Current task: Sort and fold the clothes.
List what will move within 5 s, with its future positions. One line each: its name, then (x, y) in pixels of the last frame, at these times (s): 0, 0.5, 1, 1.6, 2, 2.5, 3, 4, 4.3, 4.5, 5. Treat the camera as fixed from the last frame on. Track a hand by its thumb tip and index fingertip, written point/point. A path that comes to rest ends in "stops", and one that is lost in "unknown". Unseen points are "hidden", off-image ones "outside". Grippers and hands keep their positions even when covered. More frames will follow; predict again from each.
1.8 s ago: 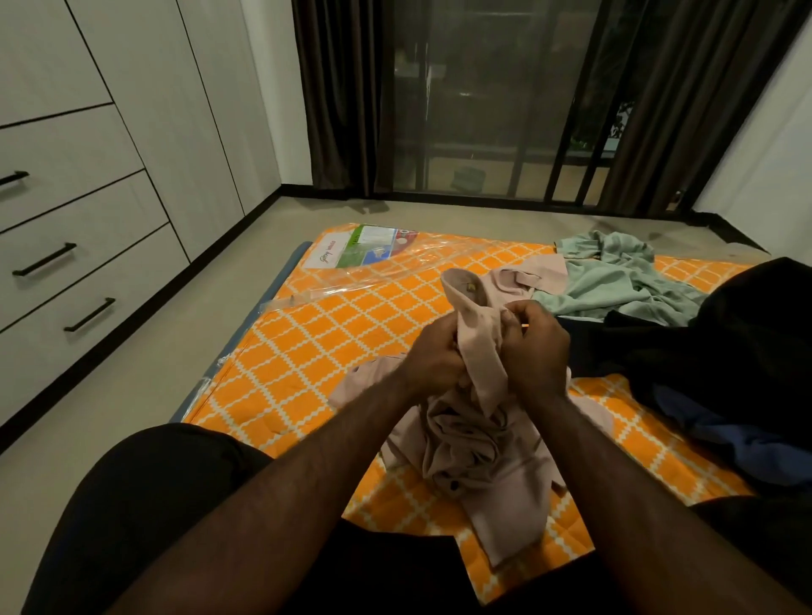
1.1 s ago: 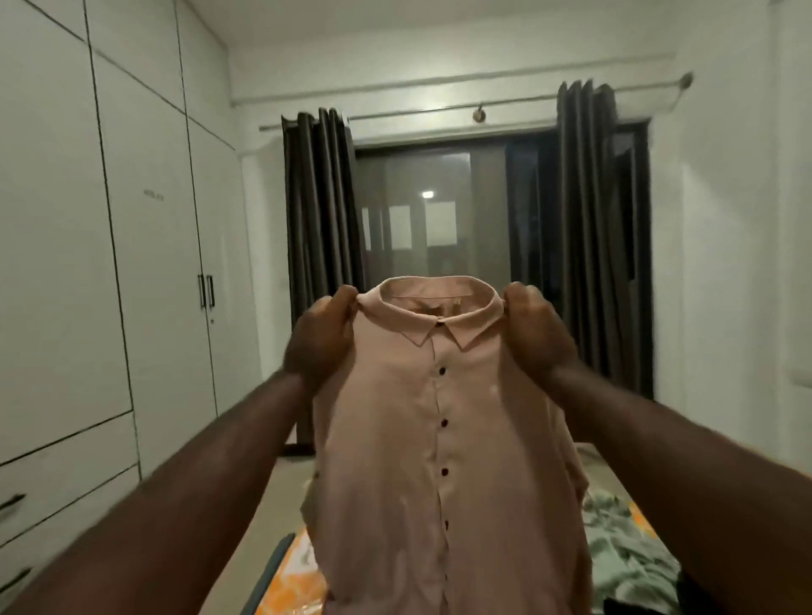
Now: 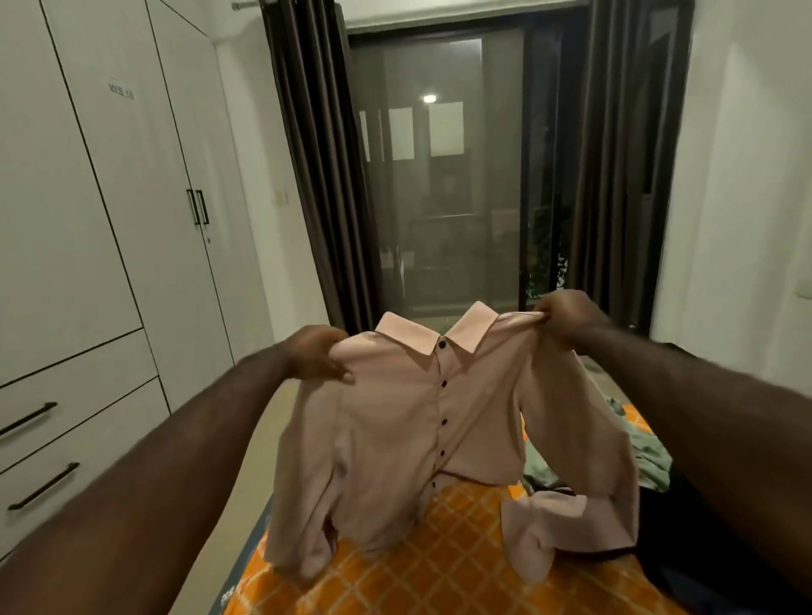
pink button-up shirt: (434, 425) (418, 417) (421, 351) (437, 341) (440, 339) (439, 352) (447, 316) (445, 495) (442, 501) (444, 500) (444, 509)
left hand: (354, 379)/(348, 357) (283, 315)/(275, 313) (251, 235)/(262, 229) (259, 206)/(267, 206) (273, 226)/(275, 228) (315, 263)/(326, 261) (352, 234)/(347, 230) (347, 597)/(352, 579) (426, 569)/(406, 562) (434, 582)/(417, 568) outside/(442, 581)
right hand: (555, 329)/(540, 332) (542, 351)/(539, 347) (556, 202)/(547, 214) (579, 172)/(571, 189) (579, 198)/(570, 202) (541, 236)/(537, 241) (552, 220)/(543, 219) (556, 611)/(558, 601) (488, 587)/(495, 558) (484, 599)/(496, 559) outside/(478, 594)

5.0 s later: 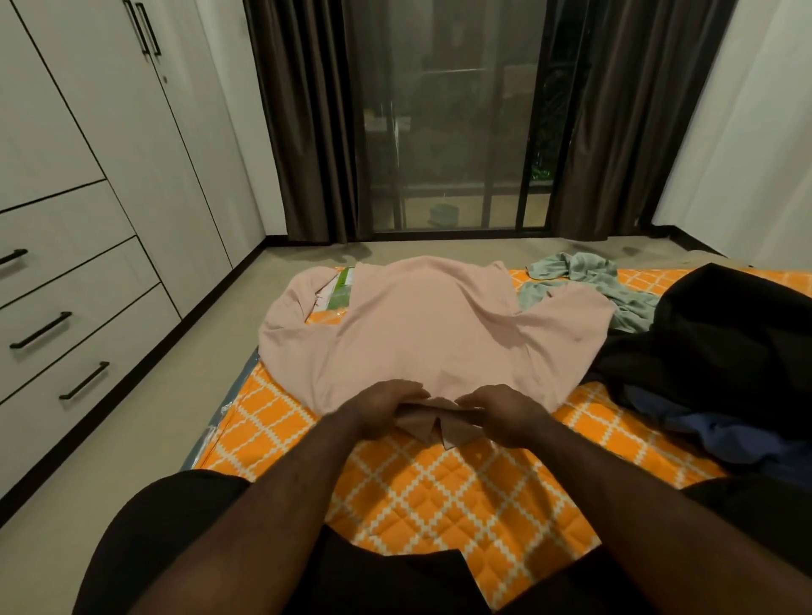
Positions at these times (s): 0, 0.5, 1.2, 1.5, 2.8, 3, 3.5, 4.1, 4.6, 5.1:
pink button-up shirt: (429, 336) (426, 346) (423, 343) (425, 345) (428, 330) (427, 332) (421, 346) (403, 349) stops
left hand: (407, 420)/(424, 394) (408, 441)/(430, 417) (464, 471)/(470, 429) (489, 417)/(482, 393) (530, 342)/(508, 329) (497, 319)/(478, 308) (416, 297)/(392, 273) (354, 347)/(338, 352) (445, 410)/(444, 384) (424, 396)/(424, 392)
right hand: (477, 421)/(456, 404) (487, 444)/(479, 442) (496, 420)/(502, 417) (532, 367)/(535, 362) (488, 358)/(488, 352) (480, 370)/(478, 360) (478, 378)/(477, 360) (490, 405)/(498, 402) (499, 404)/(488, 389) (501, 420)/(496, 413)

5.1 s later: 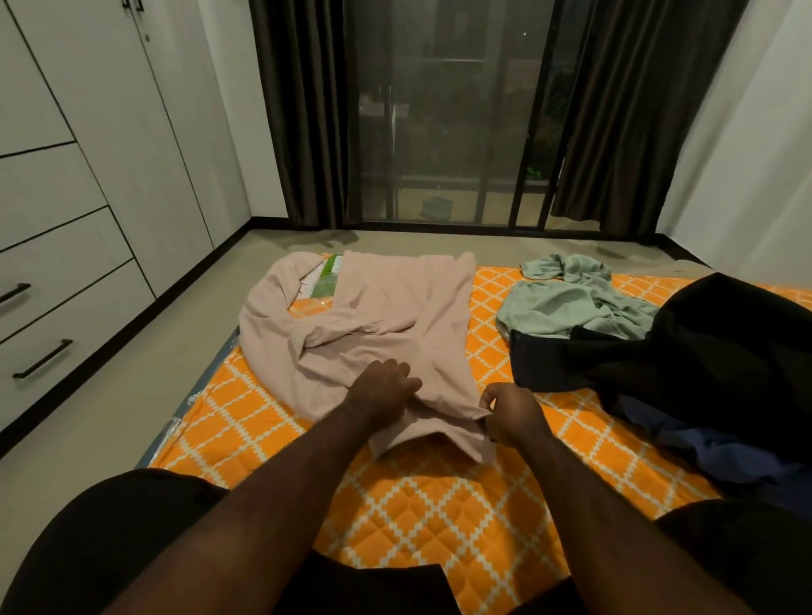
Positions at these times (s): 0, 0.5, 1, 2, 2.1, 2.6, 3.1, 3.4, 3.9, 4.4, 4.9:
pink button-up shirt: (387, 345) (381, 334) (393, 334) (385, 335) (387, 336) (381, 339) (381, 340) (389, 335) (386, 340) (382, 344) (391, 361)
left hand: (410, 396)/(410, 392) (417, 340)/(415, 328) (428, 293)/(424, 293) (473, 302)/(459, 303) (472, 301)/(463, 304) (428, 270)/(427, 275) (440, 296)/(418, 322) (435, 328)/(410, 339) (420, 384)/(416, 367) (434, 421)/(428, 387) (450, 464)/(446, 410)
right hand: (490, 426)/(486, 418) (454, 365)/(466, 372) (447, 276)/(443, 269) (473, 293)/(483, 299) (475, 288)/(481, 296) (438, 245)/(434, 252) (428, 288)/(431, 278) (434, 322)/(434, 312) (437, 382)/(441, 367) (444, 401)/(470, 382) (471, 446)/(474, 396)

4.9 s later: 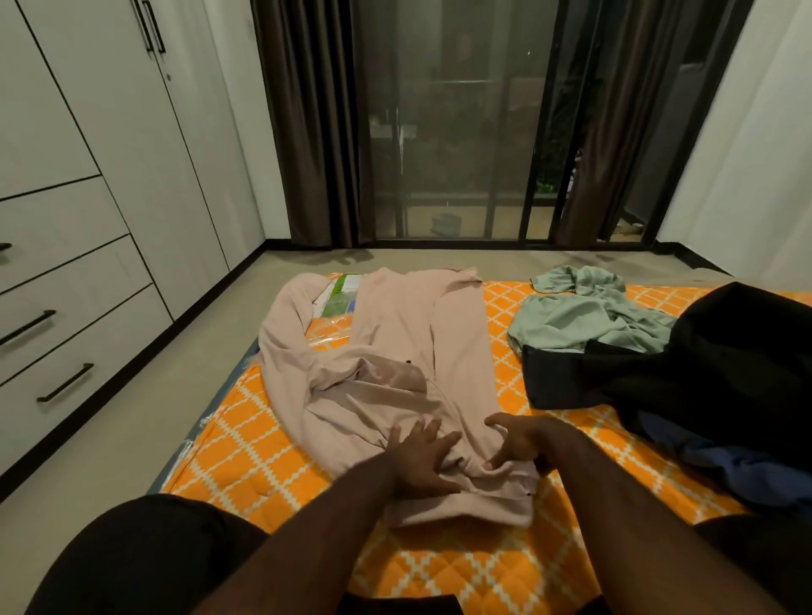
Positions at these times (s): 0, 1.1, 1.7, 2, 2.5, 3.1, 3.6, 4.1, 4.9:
pink button-up shirt: (400, 380) (419, 373) (411, 371) (403, 368) (403, 379) (398, 379) (409, 378) (402, 375) (413, 377)
left hand: (462, 486)/(457, 429) (466, 301)/(468, 288) (450, 321)/(452, 275) (431, 322)/(429, 310) (415, 413)/(402, 388) (370, 415)/(380, 399) (392, 370)/(387, 352) (391, 402)/(395, 373) (375, 227)/(380, 231)
right hand: (483, 467)/(485, 415) (471, 303)/(472, 298) (475, 309)/(478, 280) (468, 347)/(481, 332) (431, 441)/(428, 399) (417, 451)/(411, 417) (417, 409)/(407, 384) (434, 400)/(425, 404) (411, 403)/(412, 396)

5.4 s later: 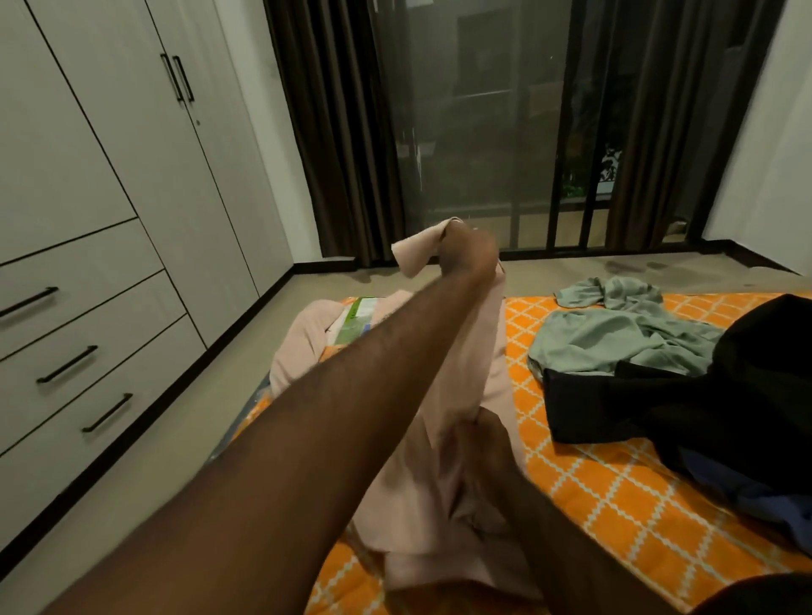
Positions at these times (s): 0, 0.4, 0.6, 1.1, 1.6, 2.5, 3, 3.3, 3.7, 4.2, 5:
pink button-up shirt: (424, 412) (430, 411) (423, 407) (421, 410) (419, 408) (418, 385) (417, 390) (411, 393) (410, 413) stops

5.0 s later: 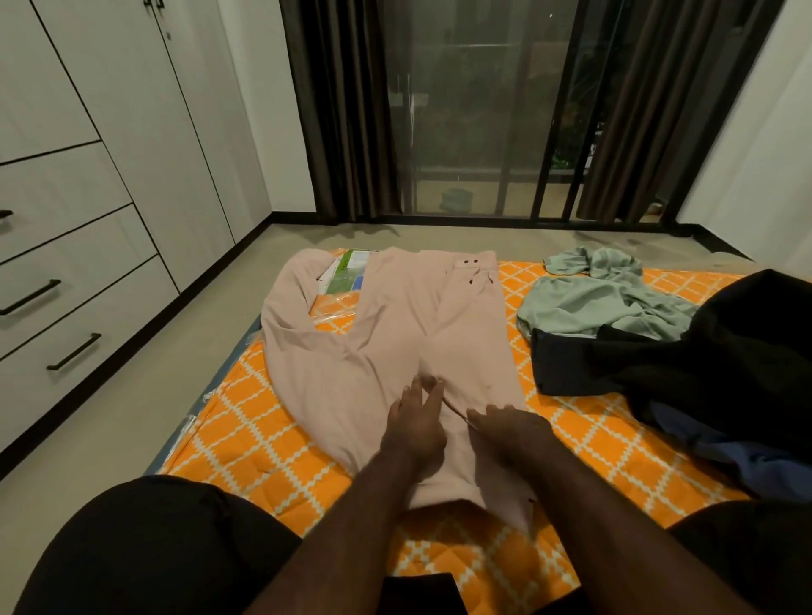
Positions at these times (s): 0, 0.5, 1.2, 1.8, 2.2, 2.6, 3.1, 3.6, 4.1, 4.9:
pink button-up shirt: (412, 358) (410, 361) (412, 359) (412, 361) (411, 363) (408, 362) (431, 362) (451, 362) (449, 363) (440, 346)
left hand: (431, 419)/(436, 375) (433, 413)/(435, 371) (450, 415)/(454, 380) (446, 397)/(437, 378) (361, 399)/(330, 390) (341, 411)/(301, 417) (384, 376)/(377, 354) (451, 399)/(467, 382) (452, 387)/(469, 410) (406, 304)/(403, 301)
right hand: (479, 426)/(474, 404) (460, 399)/(465, 366) (465, 420)/(468, 378) (457, 414)/(454, 384) (458, 428)/(446, 384) (421, 426)/(424, 382) (417, 454)/(426, 411) (476, 431)/(458, 425) (496, 408)/(490, 398) (410, 287)/(416, 284)

